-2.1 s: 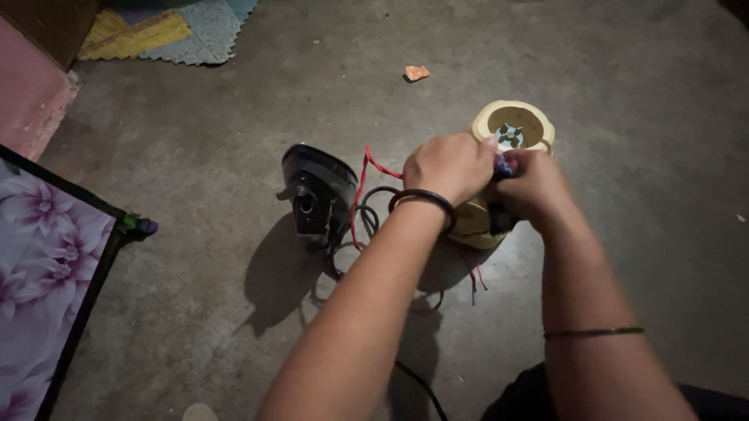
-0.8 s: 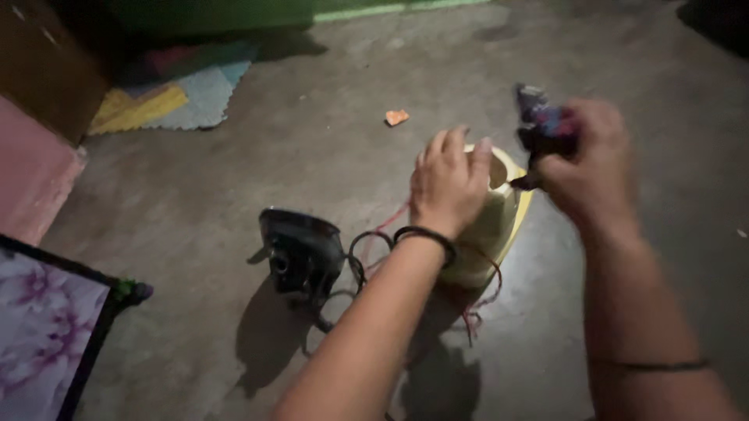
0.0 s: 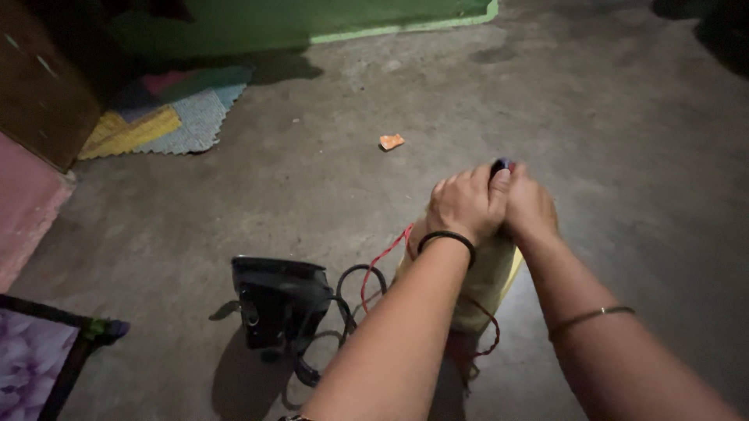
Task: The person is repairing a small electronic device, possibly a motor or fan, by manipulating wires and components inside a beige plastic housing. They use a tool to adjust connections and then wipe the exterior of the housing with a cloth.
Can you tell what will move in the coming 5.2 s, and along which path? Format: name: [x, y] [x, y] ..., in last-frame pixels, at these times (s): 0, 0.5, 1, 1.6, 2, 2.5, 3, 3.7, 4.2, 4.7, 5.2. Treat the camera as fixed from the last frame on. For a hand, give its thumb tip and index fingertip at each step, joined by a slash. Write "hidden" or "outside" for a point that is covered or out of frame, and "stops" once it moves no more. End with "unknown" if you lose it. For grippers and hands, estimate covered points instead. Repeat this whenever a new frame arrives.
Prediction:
blue and purple patterned cloth: [501, 171] hidden hidden [485, 156] [488, 178] [492, 210] [479, 175] [499, 201] [475, 183] [478, 176] [472, 191]
left hand: [503, 175]/[491, 178] [500, 169]/[479, 164] [480, 168]/[474, 178] [477, 159]/[470, 171] [483, 156]/[474, 166] [466, 177]/[459, 183] [466, 177]/[457, 185] [462, 164]/[455, 185] [462, 167]/[459, 186] [459, 161]/[455, 177] [439, 160]/[445, 174]
right hand: [497, 177]/[512, 174] [486, 186]/[477, 182] [474, 202]/[484, 177] [479, 154]/[489, 143] [474, 188]/[481, 183] [476, 207]/[479, 185] [483, 167]/[494, 147] [490, 216]/[498, 197] [480, 182]/[478, 176] [469, 198]/[474, 180] [471, 224]/[469, 215]

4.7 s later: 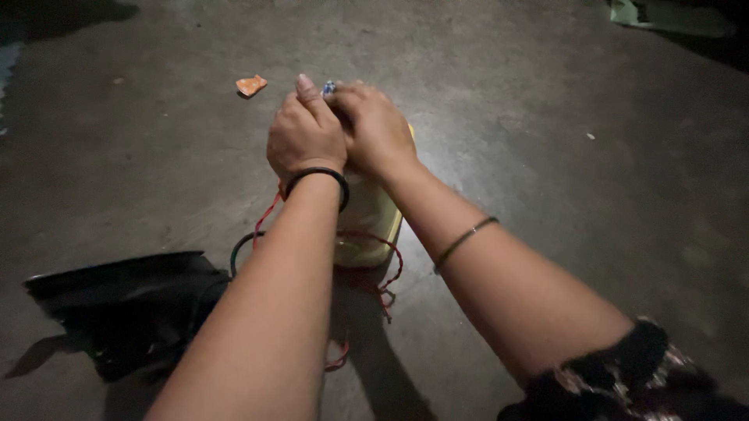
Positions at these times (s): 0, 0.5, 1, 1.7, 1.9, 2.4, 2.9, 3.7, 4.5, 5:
blue and purple patterned cloth: [332, 96] [331, 115] [315, 133] [327, 150] [331, 155] [341, 168] [345, 176] hidden [348, 170] [316, 117]
left hand: [304, 80]/[309, 103] [280, 82]/[298, 101] [275, 96]/[284, 118] [279, 95]/[287, 113] [278, 97]/[288, 116] [282, 100]/[289, 116] [311, 102]/[307, 104] [307, 72]/[319, 107] [296, 78]/[311, 103] [275, 87]/[315, 110]
right hand: [328, 124]/[329, 101] [339, 153]/[335, 144] [329, 153]/[333, 144] [327, 161]/[330, 150] [323, 153]/[327, 146] [339, 163]/[333, 145] [340, 156]/[328, 115] [306, 109]/[321, 90] [306, 142]/[319, 116] [308, 108]/[329, 99]

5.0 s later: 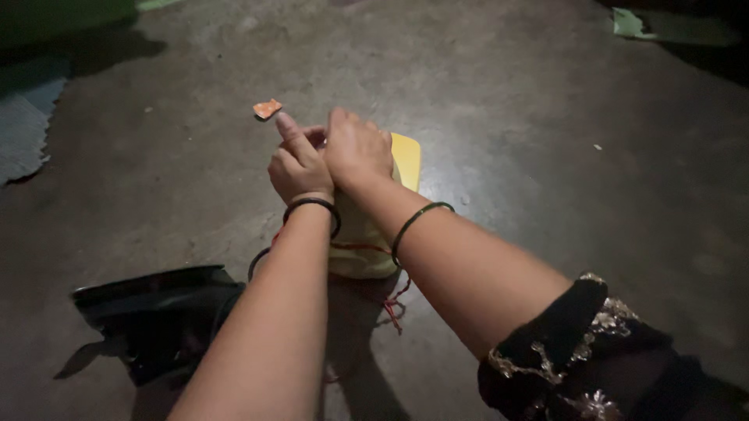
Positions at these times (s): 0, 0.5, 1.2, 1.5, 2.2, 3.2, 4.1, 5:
beige and yellow mixer grinder base: [355, 205] [353, 210] [355, 209] [354, 211] [354, 210] [376, 203] [351, 192] hidden
blue and purple patterned cloth: [324, 143] [343, 184] [350, 188] [339, 182] [319, 149] [390, 149] [367, 144] [355, 139]
left hand: [287, 118]/[324, 137] [290, 123]/[322, 140] [294, 125]/[322, 140] [302, 127]/[324, 138] [296, 134]/[301, 154] [377, 89]/[373, 124] [455, 114]/[427, 123] unknown
right hand: [317, 135]/[337, 126] [345, 190]/[329, 180] [337, 183]/[319, 165] [339, 186]/[327, 175] [333, 166]/[340, 166] [386, 135]/[384, 143] [395, 143]/[399, 142] [380, 150]/[377, 147]

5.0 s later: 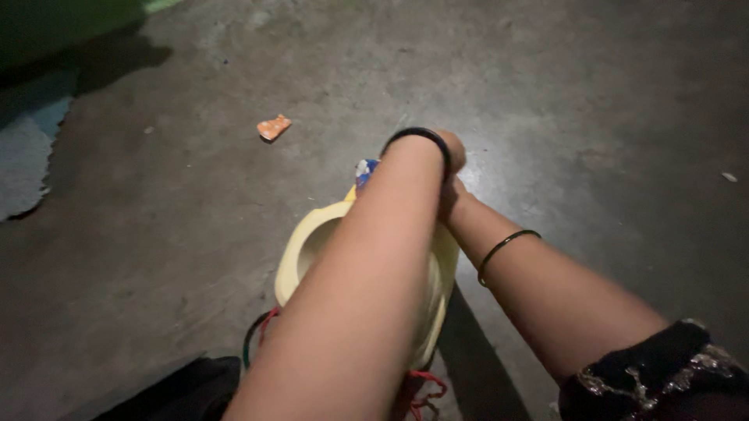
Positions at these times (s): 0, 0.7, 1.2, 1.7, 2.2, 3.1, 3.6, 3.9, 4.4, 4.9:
blue and purple patterned cloth: [367, 174] [411, 200] [416, 201] [421, 202] hidden hidden hidden hidden hidden hidden
right hand: [399, 189]/[395, 181] [405, 214]/[408, 206] [395, 189]/[398, 184] [410, 213]/[412, 198] [412, 177]/[417, 178] [418, 207]/[425, 206] [416, 176]/[423, 176] [419, 190]/[426, 188] [418, 203]/[426, 196] [422, 174]/[430, 175]

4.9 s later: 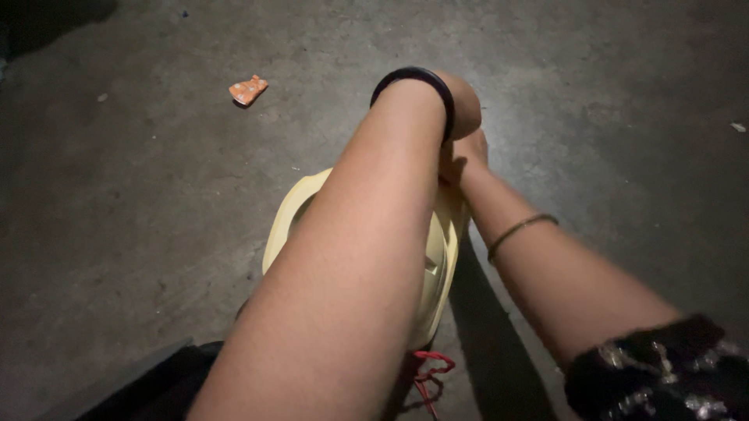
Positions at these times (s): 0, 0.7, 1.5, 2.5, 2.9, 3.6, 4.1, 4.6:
beige and yellow mixer grinder base: hidden hidden [361, 243] [371, 237] [416, 242] [390, 246] [372, 268] [358, 257]
blue and purple patterned cloth: hidden hidden hidden hidden [464, 178] [368, 160] [341, 131] [357, 156]
right hand: [428, 128]/[436, 130] [447, 158]/[454, 160] [438, 177]/[443, 165] [430, 177]/[435, 167] [442, 140]/[431, 153] [374, 169]/[382, 157] [354, 129]/[362, 125] [360, 197]/[394, 146]

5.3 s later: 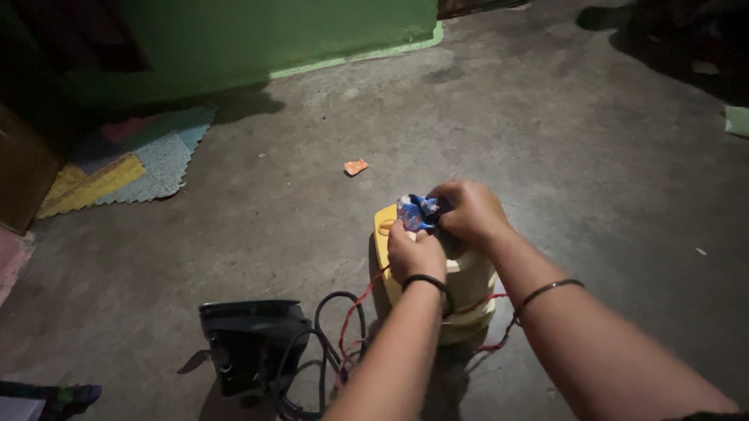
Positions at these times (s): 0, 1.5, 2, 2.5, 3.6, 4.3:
blue and purple patterned cloth: [419, 213] [390, 249] [414, 227] [393, 255] [389, 245] [391, 272]
left hand: [422, 231]/[401, 221] [379, 235]/[385, 238] [398, 212]/[405, 219] [381, 241]/[387, 240] [381, 230]/[394, 234] [388, 236]/[394, 240]
right hand: [442, 219]/[430, 196] [389, 222]/[406, 223] [388, 195]/[411, 225] [389, 225]/[410, 221] [396, 222]/[406, 223] [376, 234]/[377, 233]

